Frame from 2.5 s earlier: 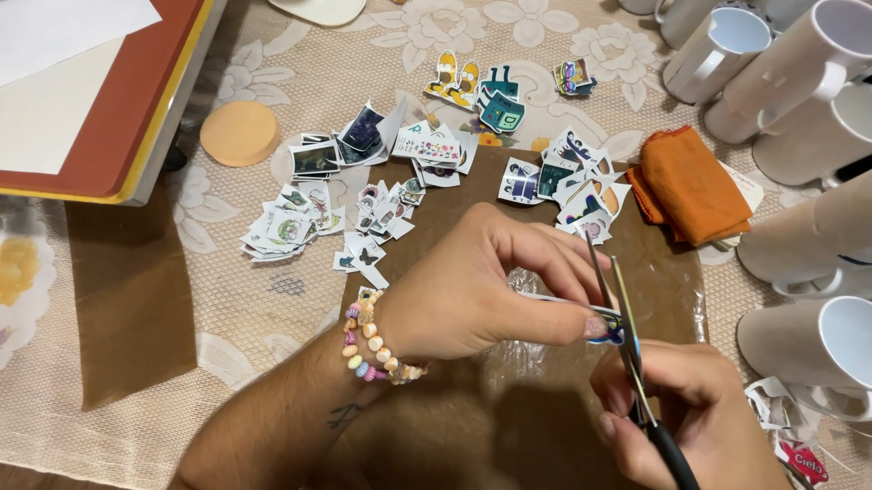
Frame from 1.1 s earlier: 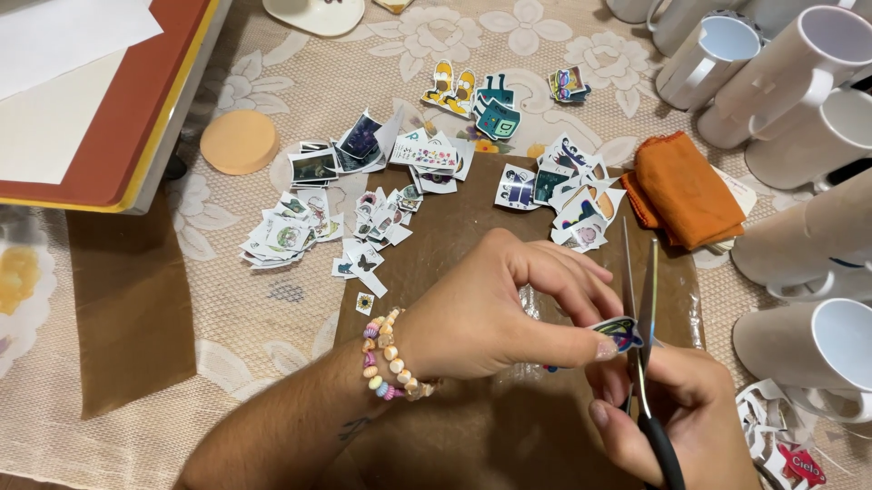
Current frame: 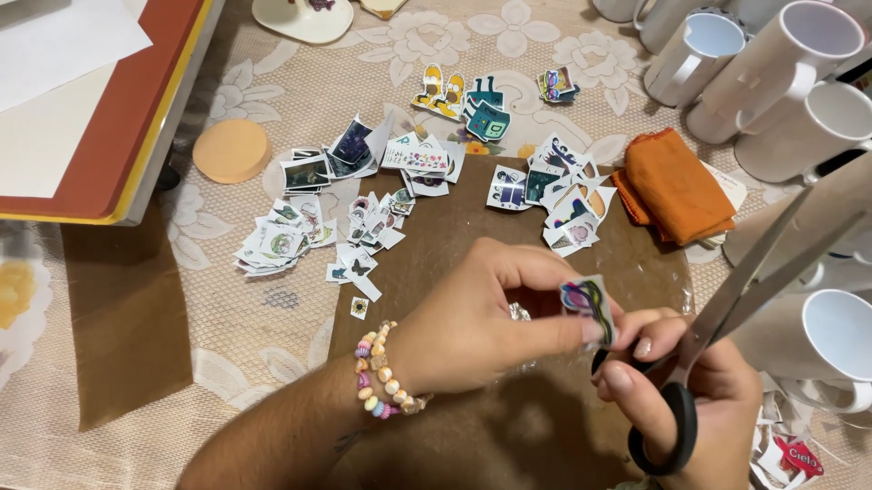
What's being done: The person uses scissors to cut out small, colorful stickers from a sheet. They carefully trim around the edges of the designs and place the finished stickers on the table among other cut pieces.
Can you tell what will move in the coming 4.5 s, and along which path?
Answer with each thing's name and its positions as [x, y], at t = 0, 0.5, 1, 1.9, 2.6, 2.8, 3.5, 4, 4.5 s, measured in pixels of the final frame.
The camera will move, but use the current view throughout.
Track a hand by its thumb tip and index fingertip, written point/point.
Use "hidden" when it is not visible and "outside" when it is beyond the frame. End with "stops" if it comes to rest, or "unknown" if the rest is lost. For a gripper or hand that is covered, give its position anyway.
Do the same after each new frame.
black-handled scissors: [692, 346] [640, 364] [616, 368] [616, 367] [613, 372] [612, 372] [619, 374] [617, 373] [611, 374]
colorful eyeglasses sticker: [587, 310] [600, 292] [606, 291] [606, 289] [604, 294] [605, 294] [617, 307] [618, 308] [607, 307]
left hand: [600, 334]/[599, 329] [597, 317]/[582, 309] [608, 318]/[587, 328] [604, 314]/[588, 324] [597, 317]/[586, 308] [599, 317]/[586, 308] [607, 326]/[600, 333] [604, 328]/[597, 332] [600, 309]/[596, 304]
right hand: [608, 370]/[641, 364] [575, 397]/[610, 395] [550, 394]/[593, 399] [550, 392]/[595, 395] [557, 392]/[598, 405] stops

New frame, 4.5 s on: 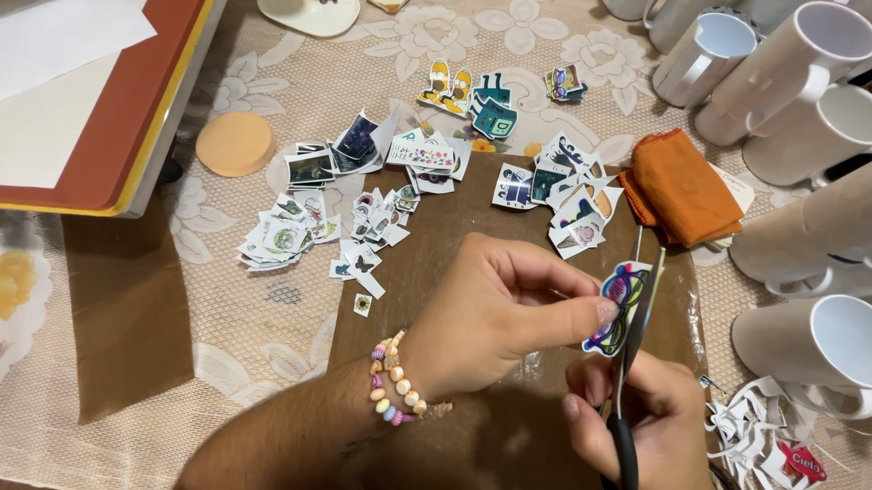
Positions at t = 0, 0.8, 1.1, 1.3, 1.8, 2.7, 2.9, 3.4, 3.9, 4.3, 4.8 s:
colorful eyeglasses sticker: [617, 310] [614, 324] [617, 329] [620, 330] [616, 331] [614, 338] [617, 337] [618, 336] [614, 335] [609, 334] [604, 334]
left hand: [610, 313]/[606, 307] [609, 325]/[611, 326] [617, 334]/[622, 343] [616, 336]/[617, 347] [617, 335]/[612, 318] [610, 316]/[613, 314] [613, 317]/[612, 315] [615, 314]/[614, 309] [614, 313]/[610, 309] stops

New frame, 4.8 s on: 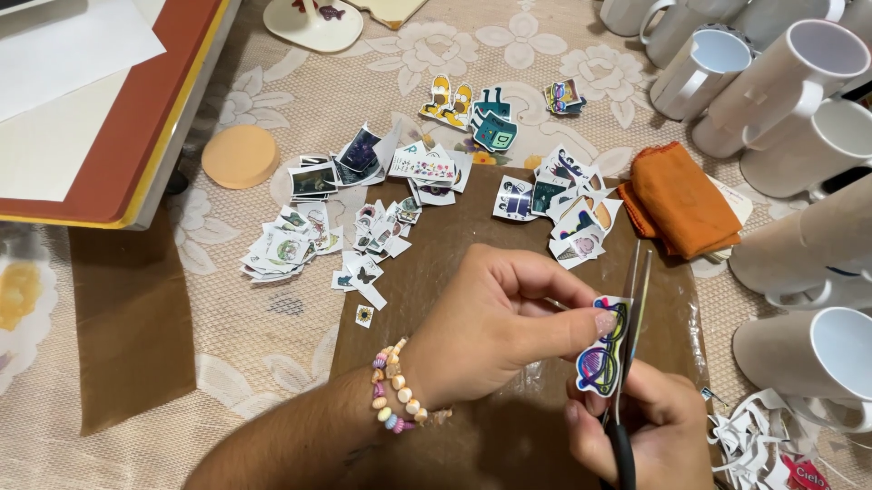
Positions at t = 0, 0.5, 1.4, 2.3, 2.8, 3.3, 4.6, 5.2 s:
colorful eyeglasses sticker: [604, 346] [602, 371] [601, 323] [601, 326] [600, 324] [593, 313] [590, 307] [594, 322]
left hand: [608, 325]/[605, 317] [612, 354]/[614, 345] [605, 317]/[598, 316] [628, 329]/[638, 336] [628, 330]/[635, 341] [622, 321]/[625, 333] [617, 320]/[614, 317] [619, 335]/[617, 316]
right hand: [565, 407]/[594, 419] [579, 408]/[591, 408] [565, 408]/[604, 422] [577, 401]/[615, 415] stops

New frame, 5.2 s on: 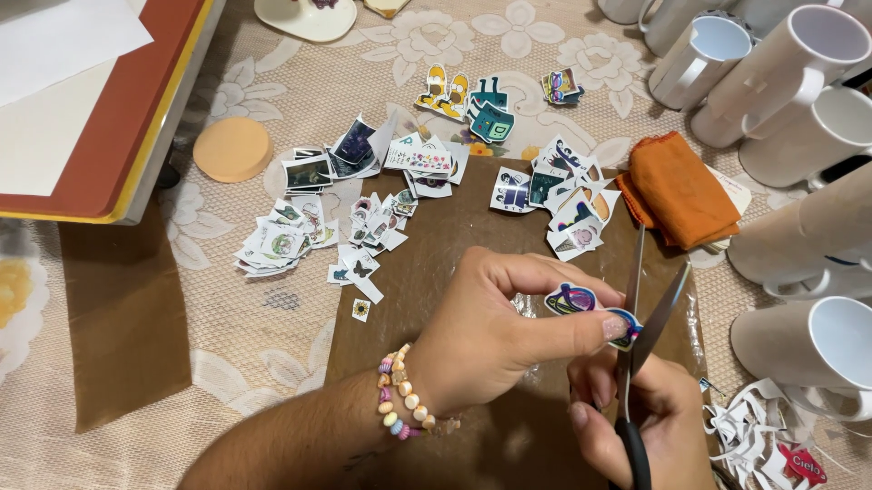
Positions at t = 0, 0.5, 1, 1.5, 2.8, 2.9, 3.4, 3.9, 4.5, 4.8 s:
black-handled scissors: [624, 380] [628, 379] [639, 379] [637, 379] [680, 373] [724, 369] [644, 382] [595, 397] [631, 389] [603, 407]
colorful eyeglasses sticker: [595, 314] [597, 320] [607, 336] [626, 348] [609, 304] [599, 292] [560, 149] [549, 101] [560, 94] [560, 94]
left hand: [621, 328]/[619, 309] [622, 331]/[624, 310] [628, 347]/[614, 345] [639, 382]/[625, 365] [620, 323]/[619, 303] [613, 307]/[614, 288] [557, 133]/[558, 139] [556, 93]/[546, 86] [596, 352]/[605, 317] [580, 351]/[584, 343]
right hand: [574, 404]/[611, 411] [575, 403]/[612, 411] [582, 398]/[620, 418] [584, 401]/[601, 402] [608, 390]/[648, 408] [640, 386]/[684, 401] [604, 411]/[629, 418] [574, 422]/[592, 435] [613, 433]/[628, 426] [595, 449]/[592, 443]

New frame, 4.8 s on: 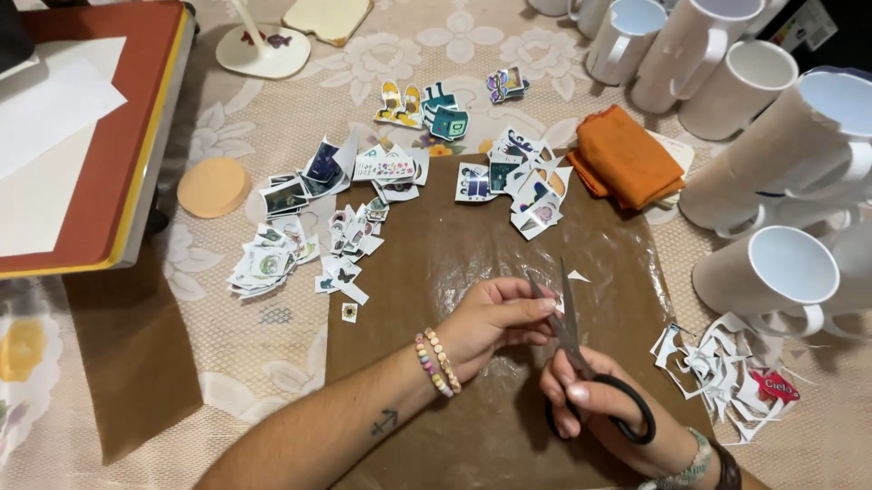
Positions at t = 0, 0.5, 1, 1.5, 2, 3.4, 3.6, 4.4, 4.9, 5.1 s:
black-handled scissors: [575, 354] [536, 354] [474, 285] [484, 286] [485, 287] [519, 327] [538, 313] [538, 328] [531, 352] [530, 344]
left hand: [552, 310]/[556, 303] [529, 324]/[534, 332] [468, 256]/[470, 256] [483, 262]/[483, 265] [486, 263]/[487, 264] [474, 239]/[477, 250] [490, 235]/[505, 246] [494, 267]/[503, 259] [532, 231]/[554, 189] [524, 218]/[548, 192]
right hand: [570, 391]/[572, 389] [526, 393]/[509, 362] [501, 356]/[494, 301] [606, 372]/[639, 304] [535, 327]/[559, 259] [547, 374]/[498, 344] [531, 350]/[546, 300] [528, 369]/[542, 309] [524, 380]/[535, 342] [526, 374]/[537, 336]

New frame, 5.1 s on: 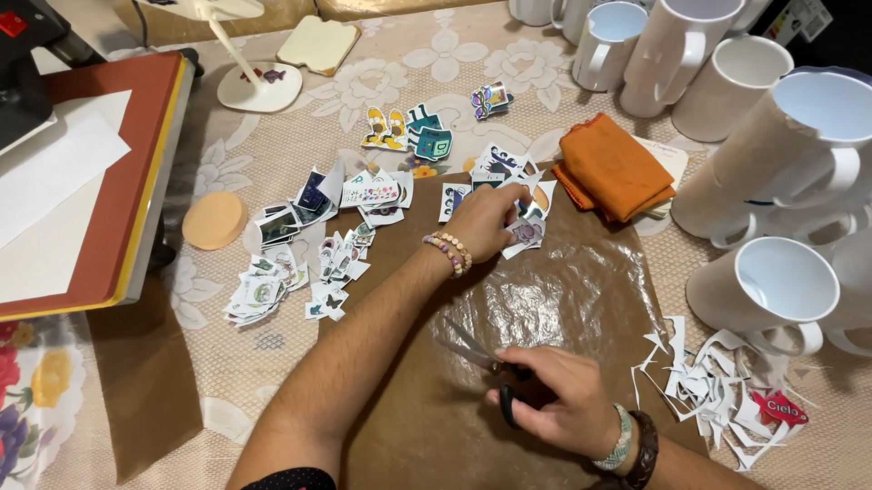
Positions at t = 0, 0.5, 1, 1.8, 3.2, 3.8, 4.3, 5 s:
black-handled scissors: [493, 365] [548, 311] [546, 282] [545, 282] [665, 311] [505, 387] [500, 387] [509, 391]
pink ice cream cone sticker: [522, 237] [480, 267] [470, 321] [456, 330] [460, 319] [459, 337] [452, 343] [453, 347]
left hand: [505, 236]/[527, 209] [483, 256]/[485, 255] [465, 322]/[466, 309] [467, 327]/[462, 326] [471, 328]/[476, 317] [474, 348]/[462, 361] [470, 354]/[456, 368] [466, 360]/[457, 357]
right hand: [489, 395]/[499, 357] [518, 348]/[532, 310] [501, 326]/[521, 288] [497, 324]/[521, 285] [640, 339]/[673, 311] [465, 446]/[470, 391] [461, 436]/[466, 378] [470, 441]/[479, 400]

